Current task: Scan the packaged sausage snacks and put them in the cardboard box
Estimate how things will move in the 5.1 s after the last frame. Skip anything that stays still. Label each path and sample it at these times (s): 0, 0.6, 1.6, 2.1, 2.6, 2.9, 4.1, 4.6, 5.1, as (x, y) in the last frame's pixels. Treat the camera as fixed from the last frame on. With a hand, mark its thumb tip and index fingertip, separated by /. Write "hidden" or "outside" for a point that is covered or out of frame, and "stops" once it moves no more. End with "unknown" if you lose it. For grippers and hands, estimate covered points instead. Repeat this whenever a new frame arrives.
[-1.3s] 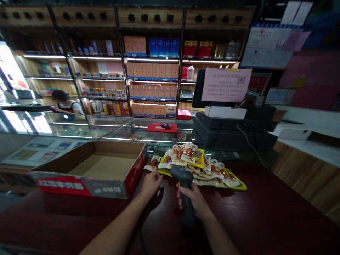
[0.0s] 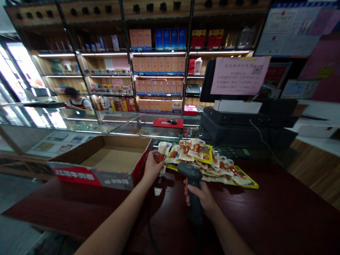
black handheld barcode scanner: (193, 187) (195, 187) (185, 181) (179, 181) (189, 179) (200, 177) (202, 175) (194, 179) (191, 181)
white packaged sausage snack: (196, 149) (196, 149) (196, 149) (196, 149) (196, 149) (196, 149) (199, 144) (164, 159) (163, 162)
white packaged sausage snack: (161, 156) (164, 164) (135, 143) (137, 159) (135, 163) stops
left hand: (163, 161)/(157, 152) (163, 171)/(160, 163) (136, 150)/(132, 147) (135, 165)/(133, 164) (144, 148)/(144, 148) (178, 156)/(175, 159) (203, 148)/(193, 142) (164, 166)/(160, 162) (162, 169)/(159, 165)
right hand: (187, 185)/(185, 183) (189, 185)/(187, 183) (179, 179)/(177, 178) (171, 178)/(171, 176) (183, 176)/(182, 175) (195, 174)/(193, 173) (197, 173)/(196, 173) (189, 177)/(188, 174) (186, 178)/(185, 178)

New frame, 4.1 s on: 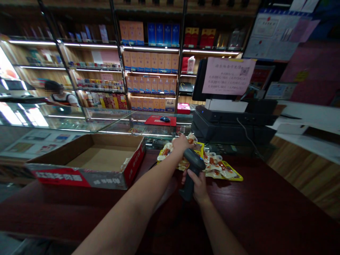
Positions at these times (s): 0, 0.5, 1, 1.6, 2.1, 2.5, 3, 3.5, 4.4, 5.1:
black handheld barcode scanner: (192, 171) (185, 175) (182, 177) (179, 175) (155, 167) (160, 170) (170, 171) (171, 170) (185, 168) (197, 166)
red and grey cardboard box: (93, 160) (93, 160) (93, 160) (93, 160) (93, 160) (91, 164) hidden hidden (76, 184) (69, 184)
white packaged sausage snack: (190, 141) (157, 157) (156, 160) (155, 157) (127, 156) (99, 170) (53, 193) stops
left hand: (194, 145)/(185, 139) (156, 163)/(152, 159) (155, 167)/(152, 163) (152, 163)/(149, 159) (123, 158)/(123, 158) (136, 155)/(131, 158) unknown
right hand: (187, 169)/(187, 169) (180, 173)/(179, 170) (177, 174)/(177, 174) (172, 172)/(172, 171) (148, 164)/(149, 165) (152, 166)/(154, 166) (164, 167)/(164, 168) (165, 165)/(165, 166) (180, 163)/(180, 164) (193, 162)/(191, 161)

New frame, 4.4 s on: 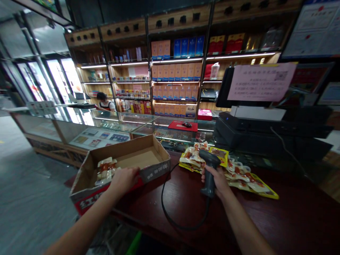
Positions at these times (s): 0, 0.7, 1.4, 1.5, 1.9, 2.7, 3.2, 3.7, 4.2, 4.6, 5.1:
black handheld barcode scanner: (209, 171) (222, 170) (221, 171) (220, 172) (210, 177) (209, 177) (203, 176) (188, 171) (196, 171) (215, 173) (213, 174)
white packaged sausage snack: (201, 150) (201, 150) (200, 147) (192, 150) (178, 157) (179, 161) (176, 154) (152, 150) (148, 159) stops
left hand: (139, 176)/(139, 174) (185, 156)/(183, 156) (194, 145)/(194, 147) (188, 146)/(188, 148) (180, 157)/(181, 157) (183, 162)/(181, 162) (174, 148)/(180, 152) (150, 151)/(147, 148) (161, 148)/(162, 147) (199, 153)/(193, 151) (191, 150)/(192, 151)
right hand: (204, 165)/(204, 167) (218, 166)/(215, 166) (216, 167)/(214, 167) (215, 167)/(214, 168) (206, 174)/(203, 173) (203, 174)/(202, 174) (198, 172)/(196, 172) (183, 166)/(182, 167) (191, 167)/(190, 168) (210, 169)/(208, 169) (208, 170)/(206, 170)

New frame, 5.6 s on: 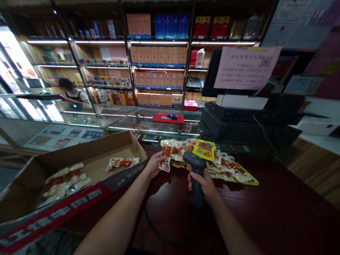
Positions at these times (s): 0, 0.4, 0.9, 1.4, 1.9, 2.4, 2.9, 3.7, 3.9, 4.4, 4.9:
black handheld barcode scanner: (197, 175) (195, 176) (194, 178) (186, 185) (187, 183) (174, 172) (173, 174) (196, 168) (196, 168) (189, 176) (191, 172)
white packaged sausage snack: (166, 155) (165, 154) (162, 155) (164, 156) (165, 153) (119, 144) (124, 149) (130, 157) stops
white packaged sausage snack: hidden hidden hidden hidden hidden hidden (185, 147) (190, 143) (187, 141) (160, 152) (161, 157)
left hand: (168, 157)/(170, 152) (167, 155)/(167, 154) (165, 159)/(164, 161) (165, 157)/(164, 161) (163, 152)/(165, 160) (122, 142)/(123, 150) unknown
right hand: (191, 171)/(189, 170) (189, 173)/(188, 171) (187, 177)/(185, 174) (181, 186)/(180, 184) (182, 183)/(179, 180) (168, 168)/(168, 168) (166, 169)/(167, 169) (192, 165)/(190, 163) (191, 165)/(189, 163) (183, 174)/(181, 172) (184, 169)/(184, 169)

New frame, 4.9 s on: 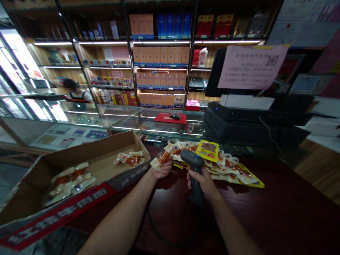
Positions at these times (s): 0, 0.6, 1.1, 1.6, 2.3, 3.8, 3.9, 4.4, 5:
black handheld barcode scanner: (195, 174) (194, 174) (170, 171) (163, 175) (200, 170) (197, 171) (197, 172) (191, 173) (165, 171)
white packaged sausage snack: (165, 157) (166, 156) (133, 145) (132, 158) (136, 158) stops
white packaged sausage snack: hidden hidden (176, 149) (176, 149) (181, 148) (172, 156) (172, 156) (167, 151) (131, 150)
left hand: (168, 158)/(169, 158) (169, 156)/(171, 158) (128, 145)/(132, 149) (123, 148)/(124, 150) (183, 149)/(177, 152) (167, 155)/(167, 158) (167, 155)/(167, 158) (161, 151)/(162, 153) (126, 150)/(127, 151)
right hand: (189, 170)/(188, 170) (188, 171)/(186, 171) (164, 168)/(163, 167) (155, 173)/(154, 171) (195, 166)/(193, 166) (191, 168)/(190, 168) (191, 168)/(190, 167) (185, 170)/(183, 170) (158, 168)/(158, 167)

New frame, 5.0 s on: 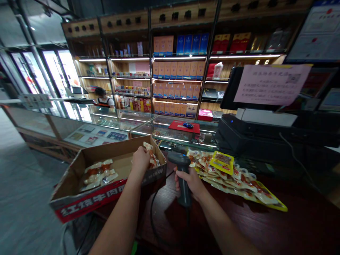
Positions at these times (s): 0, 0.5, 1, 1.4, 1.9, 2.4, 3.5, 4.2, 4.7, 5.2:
black handheld barcode scanner: (182, 175) (199, 178) (216, 179) (215, 179) (214, 179) (213, 180) (189, 174) (199, 177) (215, 179) (211, 181)
white packaged sausage snack: (150, 152) (147, 159) stops
white packaged sausage snack: (195, 156) (195, 156) (195, 156) (189, 153) (187, 160) (187, 160) (152, 144) (152, 160) stops
left hand: (147, 152)/(147, 153) (175, 155)/(175, 155) (194, 160)/(186, 162) (188, 159)/(183, 157) (186, 166)/(182, 162) (187, 167)/(182, 163) (154, 150)/(150, 143) (175, 157)/(176, 156) (190, 162)/(185, 163) (181, 155)/(179, 158)
right hand: (177, 171)/(176, 170) (194, 173)/(193, 173) (210, 174)/(208, 173) (210, 174)/(208, 174) (207, 175)/(206, 175) (207, 175)/(206, 176) (184, 170)/(183, 169) (193, 172)/(192, 172) (209, 174)/(208, 175) (205, 176)/(203, 176)

